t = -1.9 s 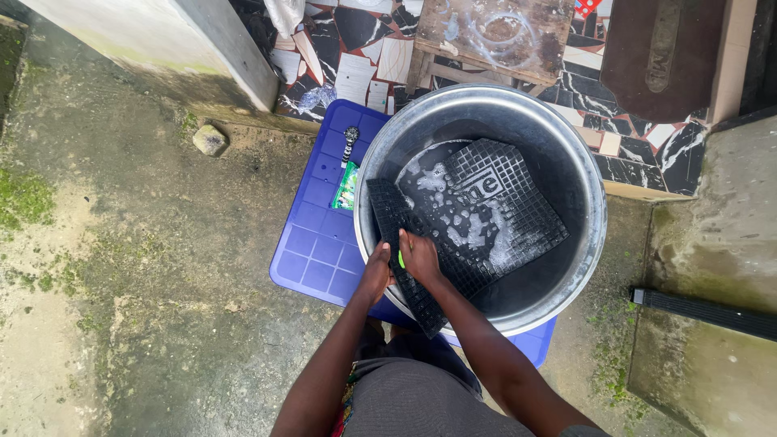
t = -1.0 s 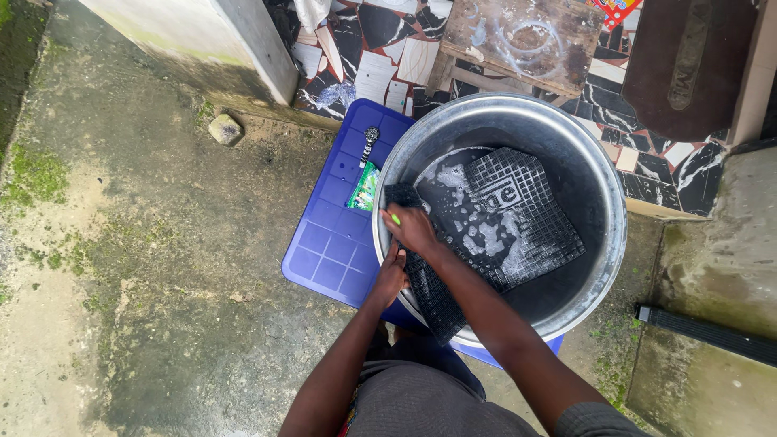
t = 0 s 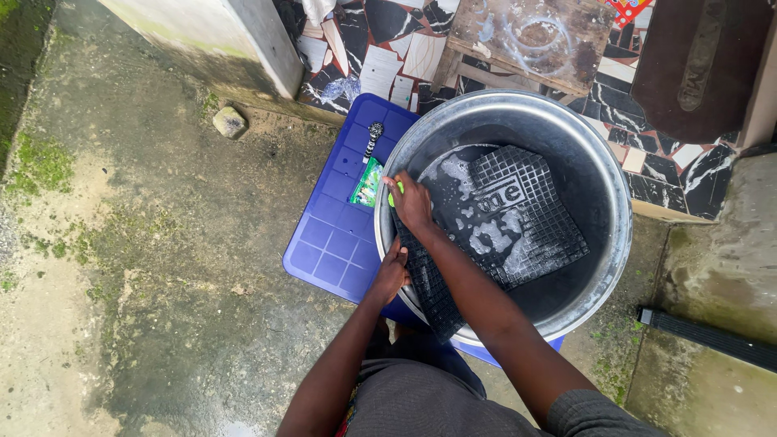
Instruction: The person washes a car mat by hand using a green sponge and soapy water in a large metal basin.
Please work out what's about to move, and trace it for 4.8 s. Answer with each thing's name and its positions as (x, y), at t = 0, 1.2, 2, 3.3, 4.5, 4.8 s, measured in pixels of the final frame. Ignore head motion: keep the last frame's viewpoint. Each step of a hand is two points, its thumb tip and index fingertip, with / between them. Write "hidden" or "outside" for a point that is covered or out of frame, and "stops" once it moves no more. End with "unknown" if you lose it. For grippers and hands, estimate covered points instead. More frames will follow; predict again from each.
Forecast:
green sponge: (395, 194) (421, 199) (464, 212) (481, 220) (419, 244) (422, 243)
right hand: (385, 179)/(396, 182) (426, 195)/(428, 193) (458, 221)/(470, 208) (489, 223)/(492, 210) (423, 232)/(425, 241) (425, 233)/(425, 242)

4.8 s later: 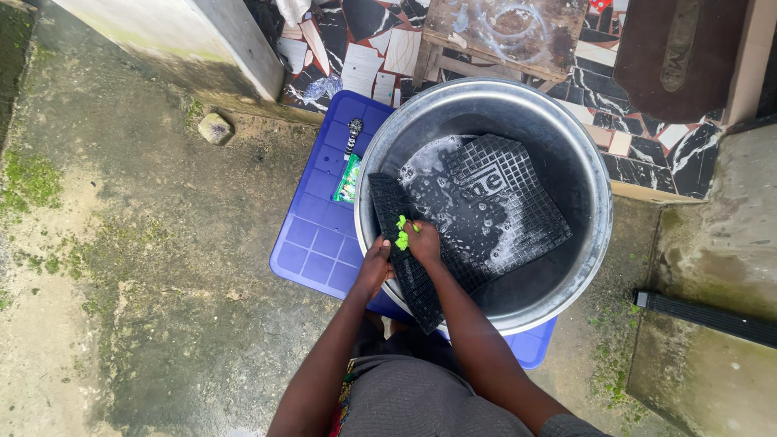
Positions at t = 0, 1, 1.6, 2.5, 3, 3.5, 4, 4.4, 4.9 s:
black rubber car mat: (464, 235) (460, 237) (461, 236) (460, 241) (457, 243) (448, 240) stops
green sponge: (404, 233) (426, 295) (409, 245) (422, 292) (435, 300) (435, 297) (428, 293) (407, 305) (427, 316)
left hand: (387, 240)/(394, 231) (387, 243)/(392, 235) (396, 251)/(396, 242) (391, 258)/(399, 248) (393, 259)/(400, 251) (397, 273)/(397, 270) stops
right hand: (406, 223)/(407, 232) (423, 296)/(431, 303) (401, 233)/(412, 230) (418, 294)/(422, 290) (433, 302)/(444, 316) (432, 274)/(437, 285) (421, 292)/(428, 293) (401, 298)/(404, 305) (423, 307)/(424, 317)

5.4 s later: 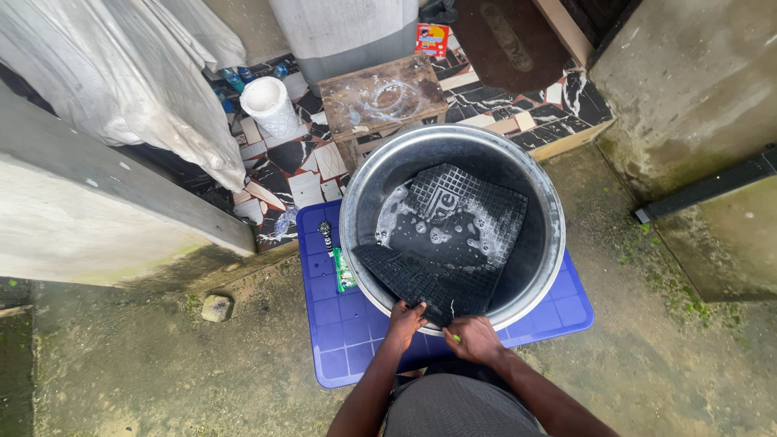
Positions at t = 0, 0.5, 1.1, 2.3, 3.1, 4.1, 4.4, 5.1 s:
green sponge: (455, 337) (472, 309) (461, 311) (461, 301) (452, 306) (485, 243) (484, 231) (454, 256)
right hand: (444, 333)/(455, 339) (464, 304)/(474, 316) (447, 295)/(456, 299) (453, 284)/(463, 293) (442, 306)/(456, 314) (474, 230)/(488, 233) (475, 229)/(485, 217) (446, 242)/(446, 251)

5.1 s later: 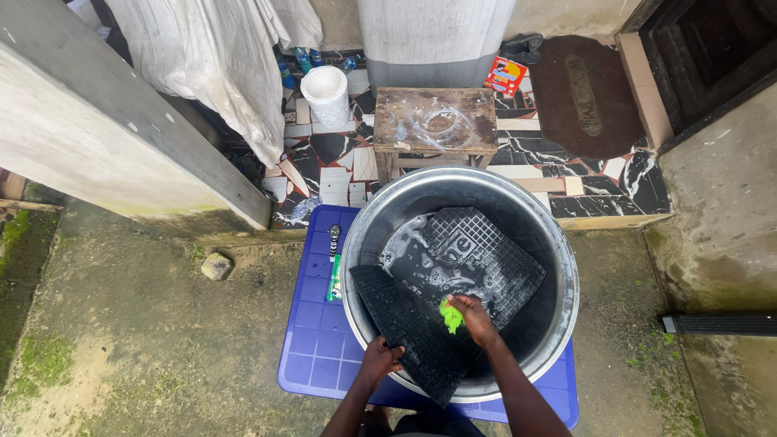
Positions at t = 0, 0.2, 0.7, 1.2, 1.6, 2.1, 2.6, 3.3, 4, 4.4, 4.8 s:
green sponge: (450, 314) (421, 333) (405, 341) (403, 339) (422, 370) (426, 349) (413, 373) (421, 385) (418, 380) (427, 367) (406, 353)
left hand: (401, 348)/(398, 345) (395, 333)/(388, 335) (386, 328)/(397, 332) (384, 327)/(395, 334) (380, 330)/(392, 336) stops
right hand: (447, 297)/(444, 306) (417, 314)/(416, 329) (402, 324)/(410, 340) (395, 331)/(403, 342) (413, 367)/(417, 370) (422, 349)/(430, 353) (404, 372)/(413, 380) (413, 384)/(418, 387) (409, 380)/(414, 387) (423, 366)/(427, 375) (397, 347)/(404, 355)

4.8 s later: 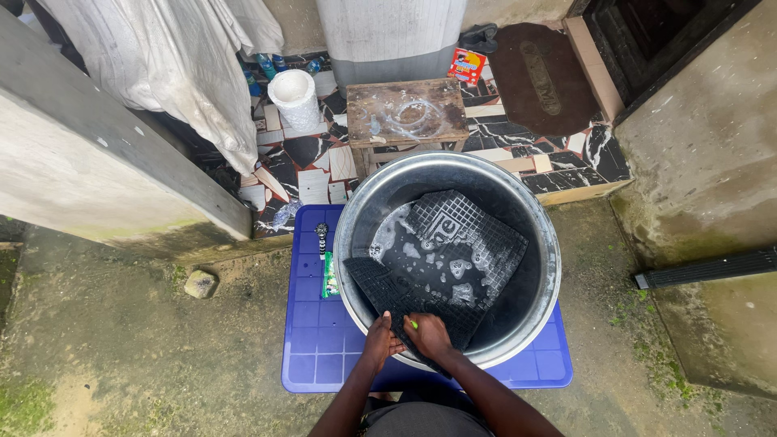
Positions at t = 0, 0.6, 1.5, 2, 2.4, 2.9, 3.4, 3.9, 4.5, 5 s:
green sponge: (413, 324) (419, 322) (425, 318) (410, 333) (416, 340) (434, 310) (439, 310) (436, 310) (434, 309) (419, 336)
right hand: (404, 319)/(412, 327) (411, 318)/(417, 321) (420, 309)/(426, 317) (398, 331)/(407, 330) (422, 347)/(417, 340) (438, 295)/(438, 308) (433, 298)/(443, 279) (430, 304)/(436, 292) (433, 286)/(435, 310) (411, 333)/(416, 328)

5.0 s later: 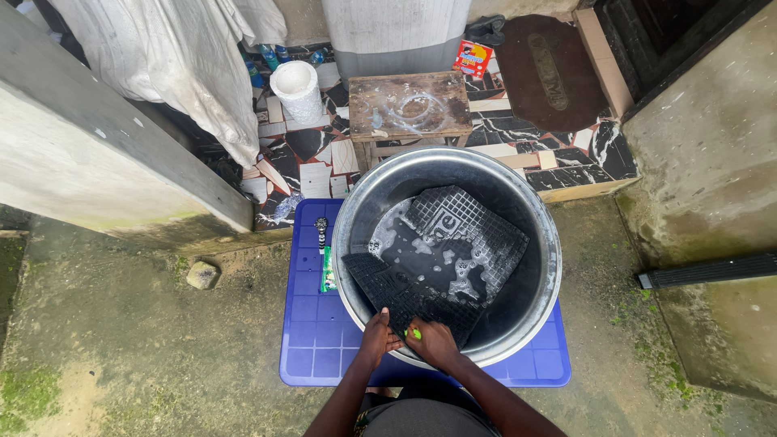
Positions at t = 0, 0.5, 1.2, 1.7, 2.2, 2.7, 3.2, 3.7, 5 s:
green sponge: (415, 334) (440, 312) (474, 277) (412, 269) (424, 277) (413, 320) (422, 324) (465, 287) (396, 308)
right hand: (408, 332)/(413, 326) (432, 313)/(440, 312) (466, 276)/(478, 270) (415, 274)/(414, 261) (436, 284)/(426, 276) (404, 317)/(416, 331) (418, 307)/(425, 316) (464, 282)/(474, 284) (391, 297)/(401, 304)

